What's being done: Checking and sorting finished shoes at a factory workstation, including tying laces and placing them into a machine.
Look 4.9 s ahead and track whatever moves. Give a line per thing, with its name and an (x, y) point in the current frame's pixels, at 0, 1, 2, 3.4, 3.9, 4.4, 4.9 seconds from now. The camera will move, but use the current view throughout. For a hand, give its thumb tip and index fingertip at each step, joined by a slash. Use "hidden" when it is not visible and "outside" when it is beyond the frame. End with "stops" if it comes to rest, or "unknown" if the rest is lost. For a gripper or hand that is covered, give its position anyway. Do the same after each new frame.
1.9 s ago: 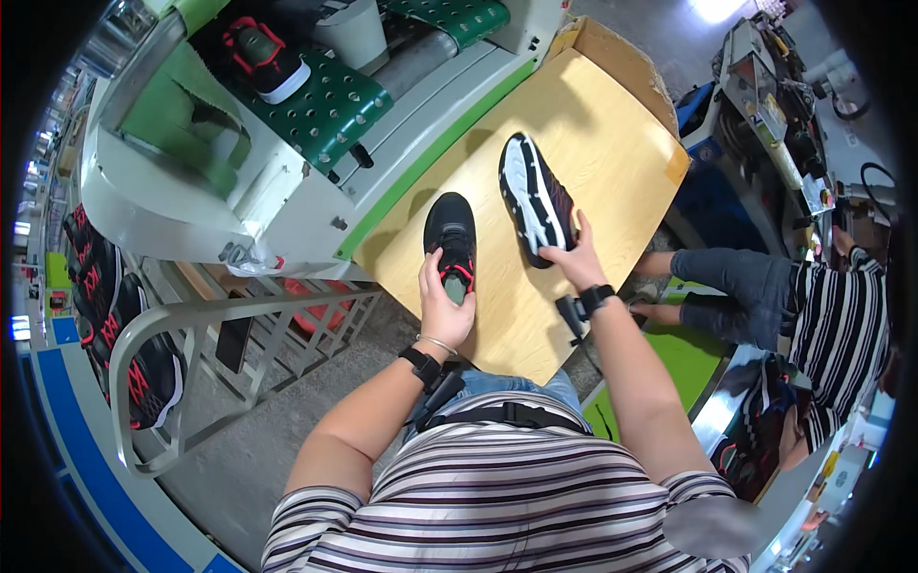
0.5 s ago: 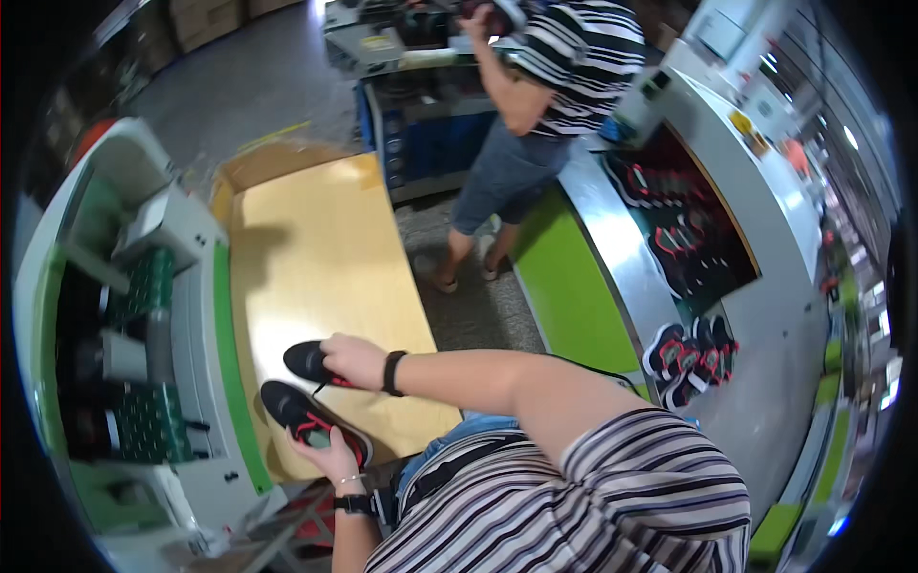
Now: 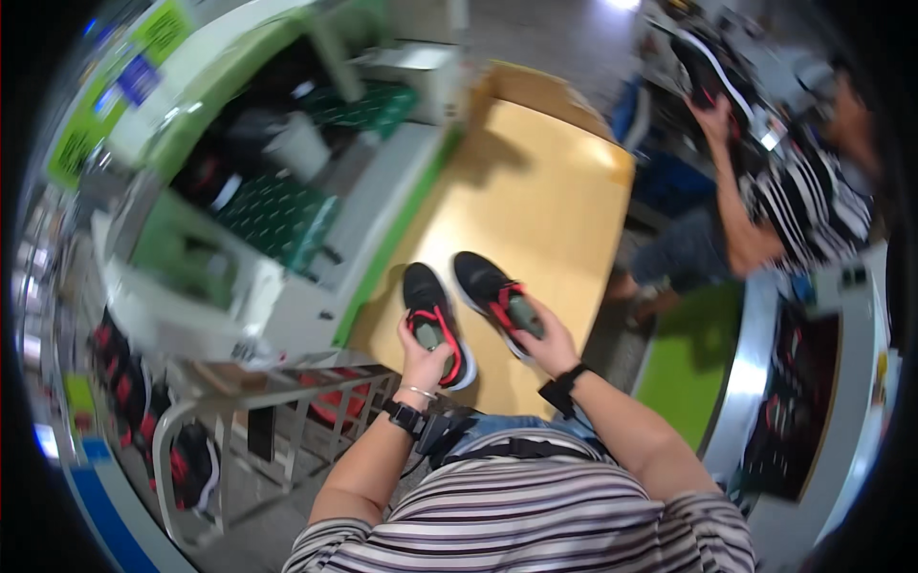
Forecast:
black sneaker with red trim: (435, 324) (240, 189) stops
black sneaker with red trim: (498, 301) (319, 95) (319, 95) (319, 95) (319, 95) (319, 95) hidden
black sneaker with red trim: hidden (496, 228) (510, 330) (506, 329) (507, 329) (434, 324) (427, 324)
left hand: (446, 344)/(411, 312) (468, 382)/(421, 345) (472, 373)/(426, 331) (475, 366)/(433, 329) unknown
right hand: (518, 333)/(529, 298) (523, 253)/(519, 205) (510, 317)/(499, 291) (534, 357)/(531, 335) (532, 366)/(529, 340) (460, 384)/(452, 330) (478, 345)/(470, 327)

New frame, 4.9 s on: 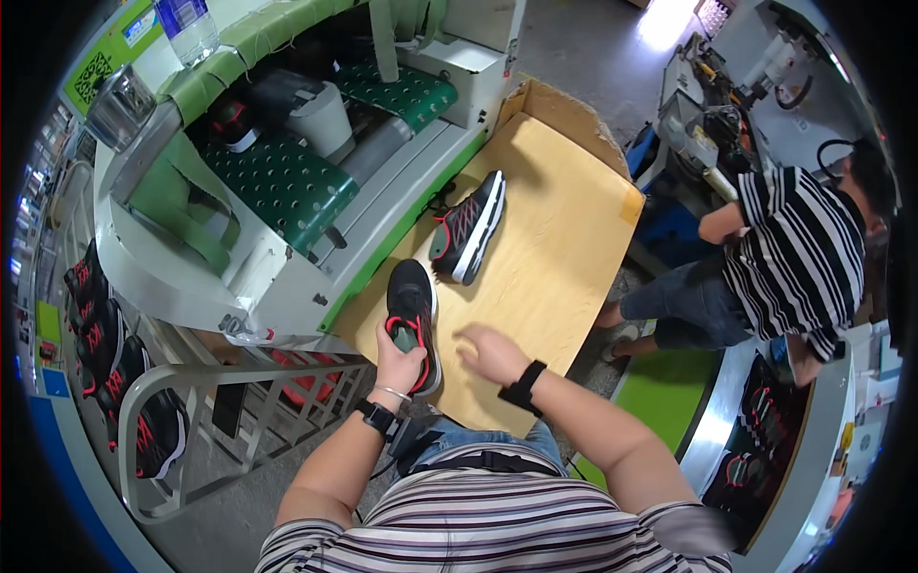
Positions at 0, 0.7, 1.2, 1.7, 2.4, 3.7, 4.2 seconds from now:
black sneaker with red trim: (413, 324) (404, 310) (402, 311) (403, 309) (401, 310) (393, 315) (390, 319)
black sneaker with red trim: (469, 229) (507, 252) (462, 316) (467, 320) (466, 316) (444, 318) (444, 318)
black sneaker with red trim: hidden hidden hidden hidden hidden (551, 214) (501, 349)
left hand: (422, 350)/(392, 314) (419, 348)/(388, 313) (420, 342)/(387, 308) (419, 341)/(388, 307) (421, 341)/(390, 307) (411, 352)/(373, 323) (416, 347)/(377, 321)
right hand: (461, 354)/(456, 335) (488, 267)/(534, 243) (479, 355)/(461, 302) (502, 354)/(495, 337) (475, 338)/(480, 318) (576, 240)/(589, 216) (525, 342)/(534, 340)

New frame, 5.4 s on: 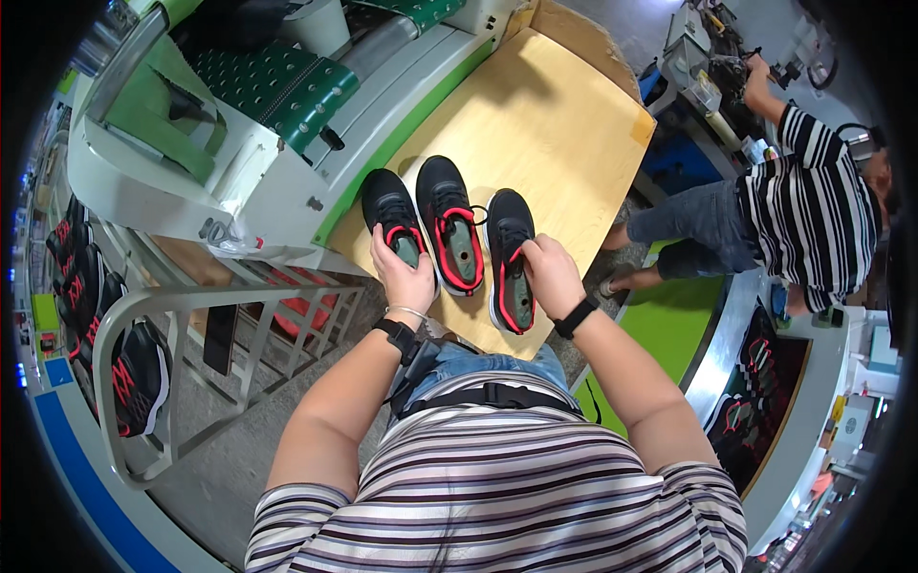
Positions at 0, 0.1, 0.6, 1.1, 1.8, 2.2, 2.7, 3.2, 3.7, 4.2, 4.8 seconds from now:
black sneaker with red trim: (450, 225) (450, 225) (453, 215) (331, 43) (264, 48) stops
black sneaker with red trim: (512, 259) (515, 260) (515, 259) (523, 70) outside stops
black sneaker with red trim: hidden hidden hidden hidden (560, 107) (541, 156) (465, 239) stops
left hand: (421, 252)/(377, 224) (427, 256)/(384, 223) (481, 248)/(436, 202) (338, 79)/(274, 39) (423, 241)/(391, 200) (426, 235)/(397, 206) stops
right hand: (532, 265)/(526, 253) (532, 281)/(528, 265) (509, 316)/(546, 266) (546, 99)/(545, 82) (554, 109)/(584, 91) (541, 196)/(558, 187) (447, 217)/(445, 186) (491, 252)/(486, 234) (470, 239)/(475, 231) (471, 257)/(484, 241) (492, 240)/(501, 229)

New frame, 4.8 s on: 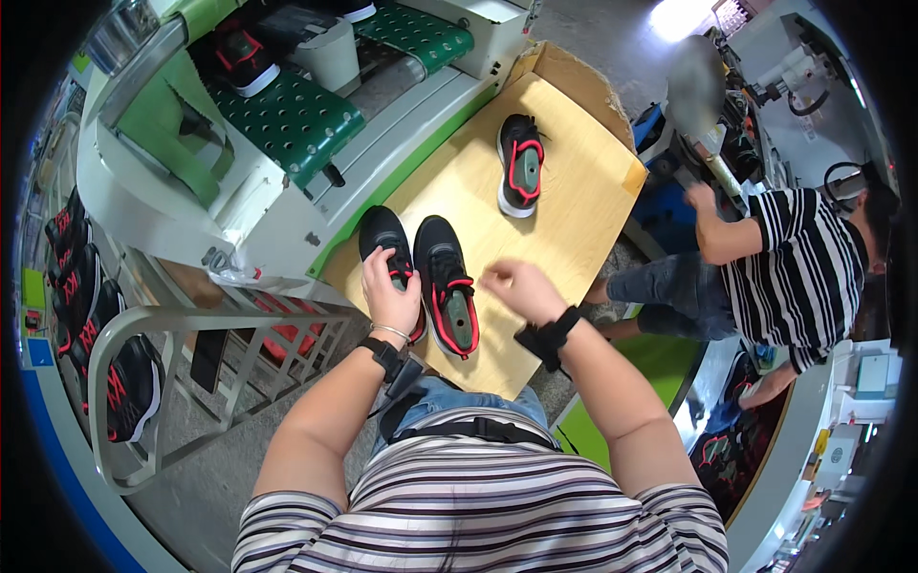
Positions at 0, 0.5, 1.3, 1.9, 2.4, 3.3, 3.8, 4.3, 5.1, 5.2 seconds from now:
black sneaker with red trim: (446, 285) (446, 285) (446, 285) (446, 285) (450, 266) (284, 65) (258, 74) stops
black sneaker with red trim: (519, 165) (523, 176) (502, 292) (501, 292) (509, 282) (414, 11) (390, 22) stops
black sneaker with red trim: hidden hidden hidden hidden hidden hidden (577, 141) (577, 141) (442, 295) (442, 299)
left hand: (412, 274)/(392, 252) (415, 275)/(395, 251) (415, 270)/(395, 247) (422, 281)/(393, 249) (473, 287)/(440, 236) (293, 63)/(228, 57) (418, 301)/(374, 265) stops
right hand: (481, 286)/(491, 276) (515, 203)/(553, 174) (512, 264)/(517, 253) (506, 314)/(514, 296) (513, 318)/(533, 288) (425, 19)/outside (506, 377)/(518, 321) (528, 260)/(536, 219) (469, 300)/(480, 295) (473, 295)/(477, 303)

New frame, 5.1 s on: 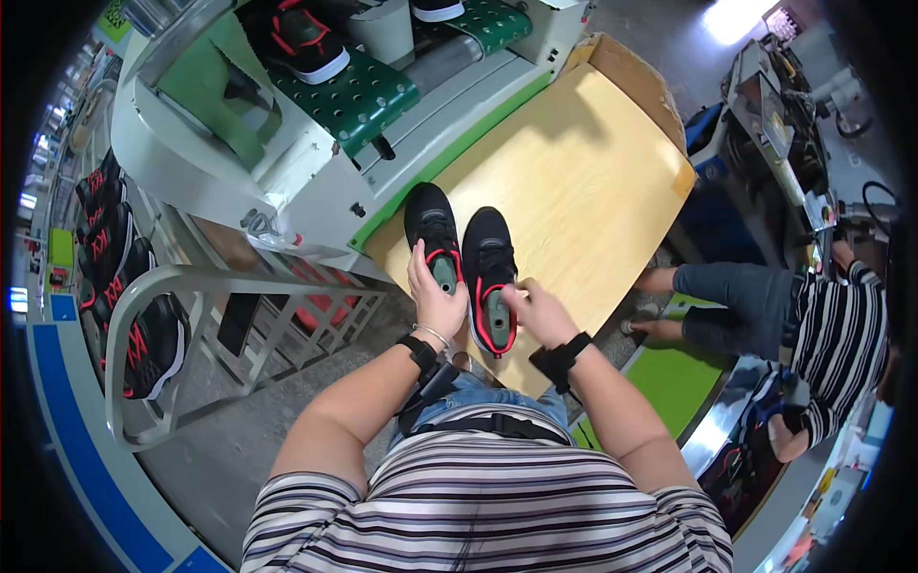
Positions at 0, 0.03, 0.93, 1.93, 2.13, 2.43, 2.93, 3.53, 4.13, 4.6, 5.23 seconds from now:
black sneaker with red trim: (491, 279) (490, 283) (489, 299) (487, 280) (502, 272) (511, 269) (500, 271) (495, 280) (498, 279) (500, 270) (398, 49)
black sneaker with red trim: hidden hidden hidden (579, 159) (579, 159) (580, 156) (552, 278) (545, 300) (550, 299) (550, 290) outside
left hand: (456, 283)/(417, 242) (455, 283)/(416, 242) (457, 280)/(419, 239) (457, 281)/(419, 238) (496, 296)/(473, 242) (513, 294)/(515, 250) (517, 293)/(515, 247) (508, 290)/(504, 245) (509, 288)/(505, 244) (520, 319)/(496, 260) (407, 59)/outside
right hand: (510, 287)/(521, 283) (514, 282)/(517, 290) (509, 286)/(513, 286) (482, 348)/(508, 285) (510, 335)/(512, 296) (577, 167)/(612, 156) (551, 334)/(577, 297) (562, 275)/(572, 271) (558, 305)/(557, 289) (542, 344)/(577, 297) (538, 14)/outside

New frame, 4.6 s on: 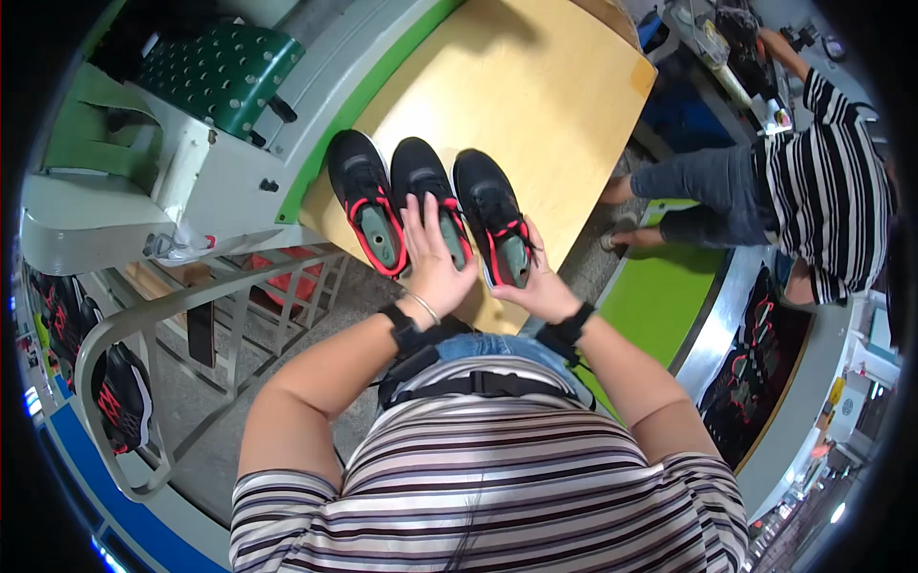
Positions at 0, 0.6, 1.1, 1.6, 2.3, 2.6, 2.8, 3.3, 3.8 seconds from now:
black sneaker with red trim: (430, 208) (233, 16) (177, 25) stops
black sneaker with red trim: (493, 218) outside outside stops
black sneaker with red trim: hidden hidden (513, 55) (486, 81) (450, 195) (448, 200) stops
left hand: (472, 254)/(428, 197) (247, 23)/(145, 12) (398, 195)/(360, 156) (388, 201)/(374, 163) (395, 192)/(384, 158) (412, 197)/(406, 162) (463, 216)/(452, 180) (459, 200)/(463, 176) (467, 204)/(462, 192)
right hand: (504, 276)/(532, 217) outside (439, 236)/(423, 212) (437, 138)/(473, 91) (450, 242)/(479, 178) (472, 218)/(485, 193) (469, 203)/(468, 193) (477, 195)/(471, 197) (470, 201)/(464, 204)

